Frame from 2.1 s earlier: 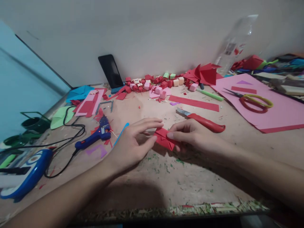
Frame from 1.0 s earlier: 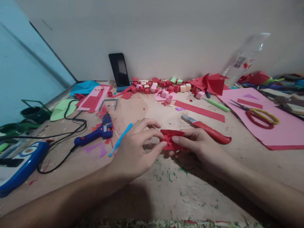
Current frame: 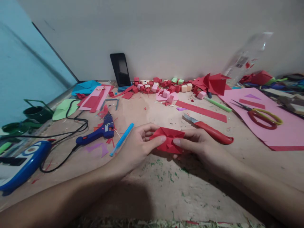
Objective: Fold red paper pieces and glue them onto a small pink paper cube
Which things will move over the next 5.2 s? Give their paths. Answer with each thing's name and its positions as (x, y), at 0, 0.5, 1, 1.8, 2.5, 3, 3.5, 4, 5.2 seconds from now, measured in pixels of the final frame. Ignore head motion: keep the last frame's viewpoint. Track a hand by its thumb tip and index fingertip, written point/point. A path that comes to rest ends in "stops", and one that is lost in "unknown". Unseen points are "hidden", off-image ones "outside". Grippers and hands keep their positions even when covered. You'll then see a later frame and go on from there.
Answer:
folded red paper piece: (169, 140) (160, 133) (165, 139) (167, 138) (168, 143) (169, 141) (167, 141) (166, 141) (166, 151)
left hand: (167, 138)/(165, 136) (161, 131)/(161, 135) (166, 137)/(164, 141) (166, 136)/(168, 138) (165, 137)/(171, 133) (167, 138)/(171, 136) (165, 135)/(163, 141) (162, 133)/(160, 140) (167, 138)/(161, 145)
right hand: (168, 141)/(169, 148) (172, 136)/(170, 137) (165, 140)/(176, 146) (170, 135)/(171, 138) (172, 137)/(166, 133) (170, 135)/(166, 135) (168, 142)/(172, 143) (171, 140)/(173, 146) (168, 149)/(172, 158)

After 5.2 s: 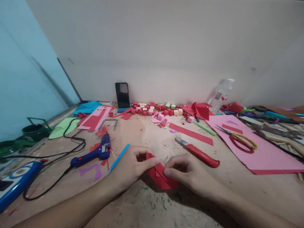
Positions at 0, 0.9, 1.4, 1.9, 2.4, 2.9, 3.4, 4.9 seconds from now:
folded red paper piece: (161, 174) (162, 165) (163, 167) (163, 170) (161, 170) (163, 164) stops
left hand: (161, 161)/(156, 168) (161, 169)/(158, 179) (159, 162)/(161, 166) (161, 166)/(163, 166) (162, 163)/(164, 166) (163, 163)/(163, 159) (163, 164)/(163, 167) (160, 161)/(161, 161)
right hand: (162, 172)/(166, 181) (163, 164)/(161, 158) (166, 166)/(168, 165) (163, 165)/(161, 165) (163, 164)/(161, 163) (161, 163)/(162, 160) (161, 162)/(164, 168) (164, 160)/(159, 159)

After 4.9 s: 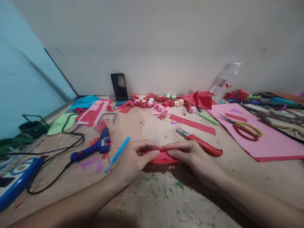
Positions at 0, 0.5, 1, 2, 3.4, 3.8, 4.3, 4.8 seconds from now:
folded red paper piece: (163, 156) (162, 164) (163, 163) (162, 159) (166, 155) (164, 146) (164, 158) (164, 151)
left hand: (161, 153)/(162, 152) (162, 158)/(163, 159) (163, 159)/(162, 158) (163, 153)/(163, 156) (161, 154)/(161, 161) (155, 142)/(157, 152) (161, 155)/(163, 153) (162, 154)/(160, 153)
right hand: (164, 152)/(160, 150) (163, 161)/(160, 159) (164, 156)/(161, 158) (165, 152)/(166, 161) (166, 147)/(172, 156) (166, 147)/(167, 149) (162, 156)/(164, 160) (166, 153)/(166, 160)

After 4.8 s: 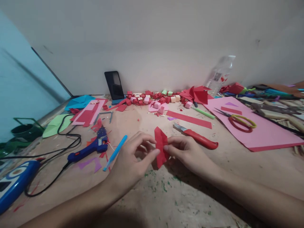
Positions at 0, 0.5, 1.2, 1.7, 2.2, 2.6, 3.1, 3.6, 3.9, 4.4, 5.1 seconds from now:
folded red paper piece: (161, 147) (156, 147) (157, 145) (160, 147) (161, 155) (162, 151) (160, 155) (163, 160) (166, 155) (161, 153) (156, 153)
left hand: (158, 150)/(156, 149) (152, 147)/(146, 135) (156, 146)/(151, 145) (157, 147)/(155, 147) (157, 149)/(154, 147) (158, 147)/(153, 150) (157, 150)/(160, 154) (162, 152)/(156, 148) (162, 152)/(162, 145) (155, 150)/(156, 143) (158, 148)/(153, 144)
right hand: (163, 148)/(163, 155) (162, 149)/(161, 155) (158, 150)/(155, 152) (160, 149)/(165, 157) (162, 150)/(159, 147) (162, 149)/(166, 152) (162, 151)/(161, 157) (160, 153)/(159, 153) (160, 147)/(161, 146) (161, 147)/(160, 146) (159, 150)/(164, 152)

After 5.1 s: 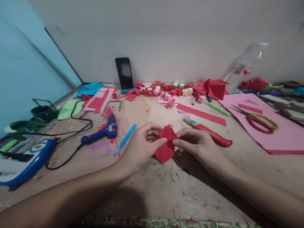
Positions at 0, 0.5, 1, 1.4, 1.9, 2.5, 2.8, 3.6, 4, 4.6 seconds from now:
folded red paper piece: (166, 144) (167, 147) (166, 146) (167, 148) (171, 149) (175, 148) (172, 148) (171, 143) (172, 144) (171, 149)
left hand: (168, 139)/(163, 134) (168, 140)/(161, 140) (169, 140)/(163, 137) (170, 141)/(164, 140) (168, 140)/(169, 141) (167, 139)/(164, 140) (167, 140)/(167, 137) (165, 141)/(162, 115) (167, 144)/(168, 119) (162, 139)/(169, 124)
right hand: (170, 141)/(175, 143) (170, 141)/(176, 141) (169, 141)/(174, 143) (168, 143)/(172, 143) (171, 141)/(171, 142) (172, 141)/(170, 142) (172, 143)/(172, 142) (172, 141)/(172, 143) (172, 140)/(173, 141) (173, 137)/(170, 138)

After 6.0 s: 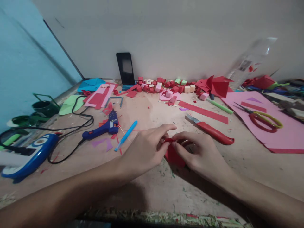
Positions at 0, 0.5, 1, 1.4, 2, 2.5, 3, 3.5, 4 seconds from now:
folded red paper piece: (173, 151) (176, 149) (180, 145) (176, 149) (177, 150) (180, 146) (180, 147) (180, 148) (175, 147)
left hand: (165, 142)/(177, 131) (175, 144)/(172, 124) (173, 142)/(174, 144) (171, 142)/(171, 145) (173, 143)/(171, 137) (174, 141)/(174, 142) (174, 142)/(175, 142) (173, 140)/(173, 142) (165, 139)/(171, 143)
right hand: (175, 144)/(169, 149) (176, 138)/(173, 143) (177, 135)/(175, 139) (176, 138)/(172, 142) (175, 141)/(170, 144) (176, 138)/(174, 142) (174, 138)/(174, 144) (175, 139)/(173, 144) (173, 140)/(171, 139)

